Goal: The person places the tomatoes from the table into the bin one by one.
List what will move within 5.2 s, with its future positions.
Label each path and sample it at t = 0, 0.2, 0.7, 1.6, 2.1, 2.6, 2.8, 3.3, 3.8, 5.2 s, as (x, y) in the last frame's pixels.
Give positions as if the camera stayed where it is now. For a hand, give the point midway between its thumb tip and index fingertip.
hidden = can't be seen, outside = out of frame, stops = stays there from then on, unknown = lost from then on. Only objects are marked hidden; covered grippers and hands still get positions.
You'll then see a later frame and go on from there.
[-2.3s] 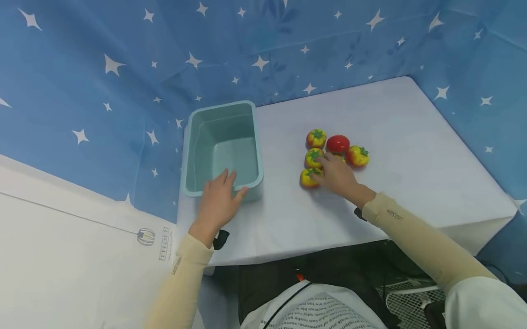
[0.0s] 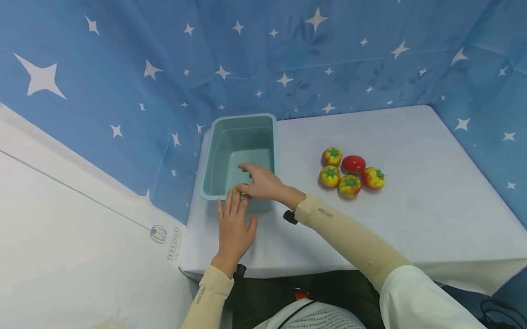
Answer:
red-yellow tomato: (349, 186) (349, 186) (349, 186) (347, 184) (344, 169) (300, 141) (278, 137) (247, 154) (248, 157) (259, 150)
right hand: (241, 177) (241, 175) (298, 153) (351, 181) (346, 164) (301, 135) (280, 132) (248, 151) (249, 154) (329, 176)

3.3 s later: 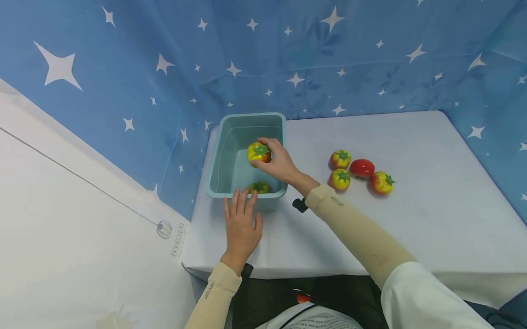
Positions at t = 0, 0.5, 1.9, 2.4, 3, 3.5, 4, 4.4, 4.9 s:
red-yellow tomato: (259, 154) (260, 157) (271, 150) stops
red-yellow tomato: (339, 180) (339, 180) (335, 181) (313, 158) (268, 148) (261, 156) (258, 161) (270, 165) (270, 165)
right hand: (258, 151) (259, 153) (338, 179) (316, 155) (272, 146) (262, 157) (258, 163) (259, 161) (307, 149)

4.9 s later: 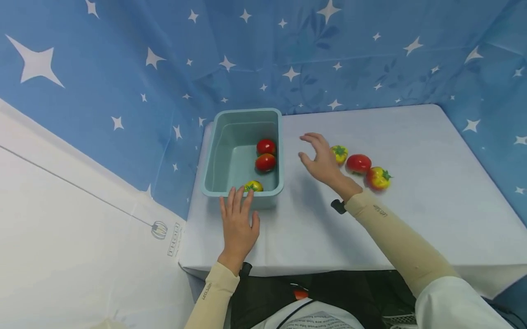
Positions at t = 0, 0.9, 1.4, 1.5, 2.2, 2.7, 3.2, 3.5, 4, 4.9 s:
red-yellow tomato: (378, 179) (376, 175) (373, 178) (373, 179) (363, 173) (342, 163) (324, 154) (302, 146) (276, 148) (259, 159)
right hand: (304, 146) (382, 167) (377, 175) (377, 176) (364, 169) (343, 160) (325, 149) (303, 142) (276, 146) (259, 157)

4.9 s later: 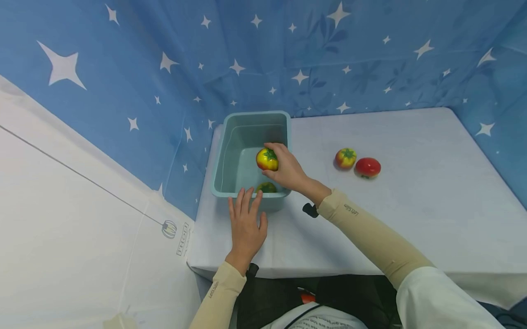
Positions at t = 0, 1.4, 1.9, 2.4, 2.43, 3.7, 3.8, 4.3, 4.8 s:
red-yellow tomato: (268, 160) (276, 178) stops
red-yellow tomato: (368, 167) (368, 167) (367, 167) (382, 164) (383, 164) (319, 140) (311, 138) (273, 150) (257, 163)
right hand: (268, 158) (367, 154) (369, 168) (388, 164) (388, 164) (322, 138) (313, 137) (275, 148) (259, 163)

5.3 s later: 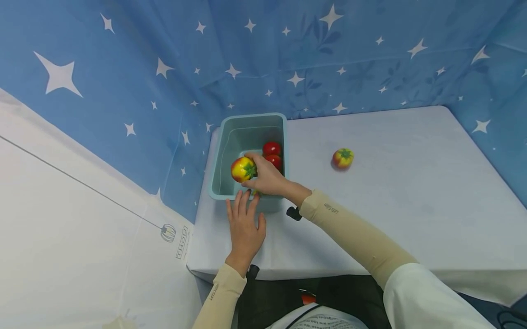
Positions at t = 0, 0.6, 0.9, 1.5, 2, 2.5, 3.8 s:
red-yellow tomato: (244, 170) (241, 192) stops
red-yellow tomato: (343, 158) (343, 158) (343, 158) (343, 158) (343, 158) (343, 159) (318, 142)
right hand: (247, 169) (247, 167) (260, 157) (302, 136) (340, 140) (349, 153) (323, 142)

